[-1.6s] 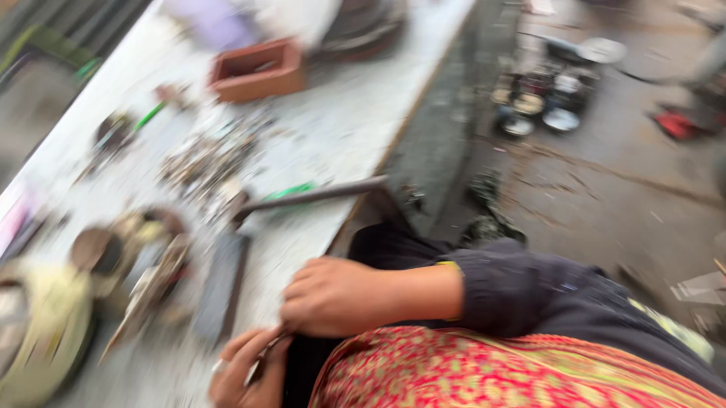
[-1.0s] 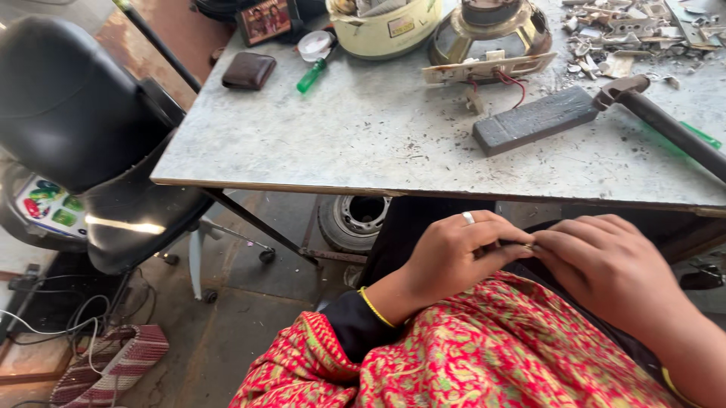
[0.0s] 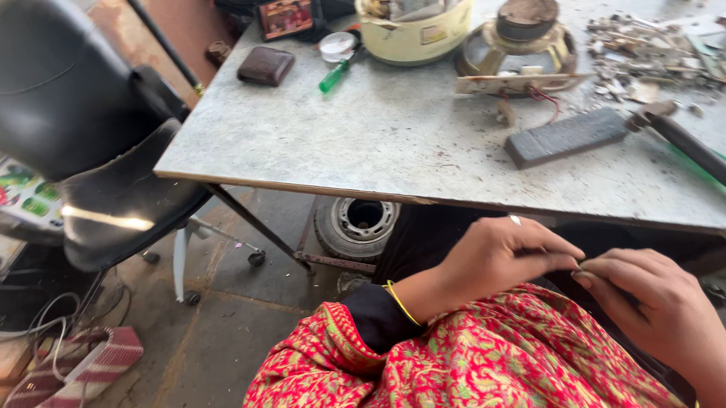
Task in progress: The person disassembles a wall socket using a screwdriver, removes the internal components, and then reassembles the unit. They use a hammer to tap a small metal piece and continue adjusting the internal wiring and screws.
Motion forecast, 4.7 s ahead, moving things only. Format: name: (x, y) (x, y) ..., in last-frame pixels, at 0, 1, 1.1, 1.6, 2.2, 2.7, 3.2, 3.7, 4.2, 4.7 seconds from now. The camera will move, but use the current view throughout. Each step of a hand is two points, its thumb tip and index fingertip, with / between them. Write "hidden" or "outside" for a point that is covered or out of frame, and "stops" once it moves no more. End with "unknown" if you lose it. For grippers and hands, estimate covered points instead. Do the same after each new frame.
claw hammer: (684, 138) (684, 138) (684, 138) (684, 138) (678, 174) (695, 132) outside (647, 122) (650, 122) (669, 105)
white switch plate with red wires: (522, 83) (522, 83) (522, 83) (532, 79) (532, 80) (516, 100) (597, 81) (589, 99) (591, 90) (588, 89)
small brass metal piece: (577, 267) (673, 215) (703, 191) (692, 150) (709, 146) stops
beige ceramic socket insert: (505, 112) (505, 112) (505, 112) (505, 112) (502, 99) (493, 127) (564, 128) (556, 128) (556, 128) (550, 132)
left hand: (565, 264)/(572, 256) (519, 142)/(522, 113) (506, 106)/(512, 75) (497, 90)/(514, 74) (489, 100)/(499, 90) (475, 105)/(496, 85) (532, 108)/(547, 77) (522, 119)/(548, 82) (522, 115)/(554, 68) (523, 115)/(548, 67)
right hand: (583, 284)/(586, 271) (676, 230)/(684, 218) (704, 203)/(710, 193) (701, 160)/(704, 157) (694, 202)/(710, 192) (701, 162)/(715, 147) (714, 185)/outside (641, 162)/(640, 139) (635, 158)/(621, 131) (643, 153)/(643, 131)

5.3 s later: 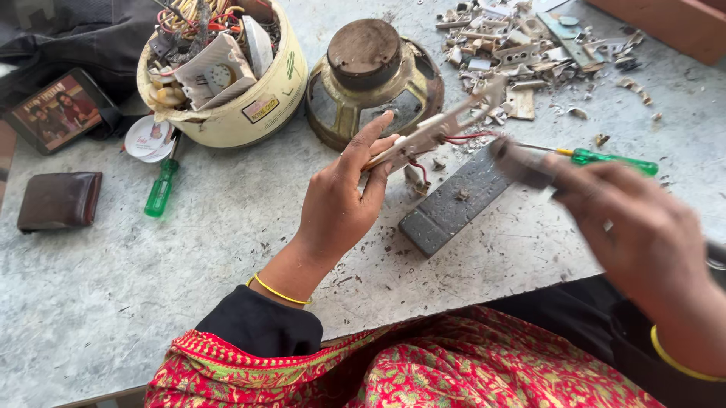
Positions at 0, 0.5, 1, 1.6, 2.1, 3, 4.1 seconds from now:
claw hammer: (561, 181) (610, 131) (618, 109) (618, 109) (618, 109) (618, 109) (590, 126)
white switch plate with red wires: (433, 129) (359, 80) (363, 88) (362, 89) (359, 99) (353, 165) (353, 165)
beige ceramic socket insert: (415, 181) (389, 187) (389, 187) (389, 187) (430, 162) (458, 165) (464, 170)
left hand: (388, 164)/(387, 114) (324, 127)/(319, 101) (316, 125)/(312, 93) (315, 125)/(312, 99) (313, 127)/(307, 98) (420, 198)/(426, 173) (454, 191)/(453, 140)
right hand: (563, 204)/(554, 165) (614, 158)/(607, 134) (533, 175)/(514, 152) (401, 182)/(394, 166) (400, 175)/(395, 168) (596, 155)/(605, 114) (589, 163)/(559, 127)

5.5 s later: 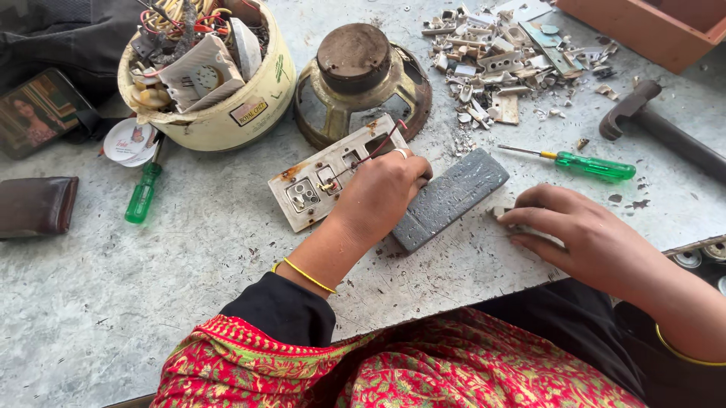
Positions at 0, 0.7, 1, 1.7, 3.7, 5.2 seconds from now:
white switch plate with red wires: (335, 172) (335, 172) (335, 172) (335, 172) (335, 172) (408, 145)
beige ceramic socket insert: (501, 214) (504, 236) (553, 221) hidden hidden hidden
left hand: (421, 180)/(425, 175) (486, 235)/(509, 203) (479, 234)/(497, 191) (460, 216)/(469, 176) (456, 194)/(469, 154) (357, 177)/(353, 167)
right hand: (516, 245)/(501, 223) (506, 225)/(481, 227) (561, 203)/(537, 209) outside unknown

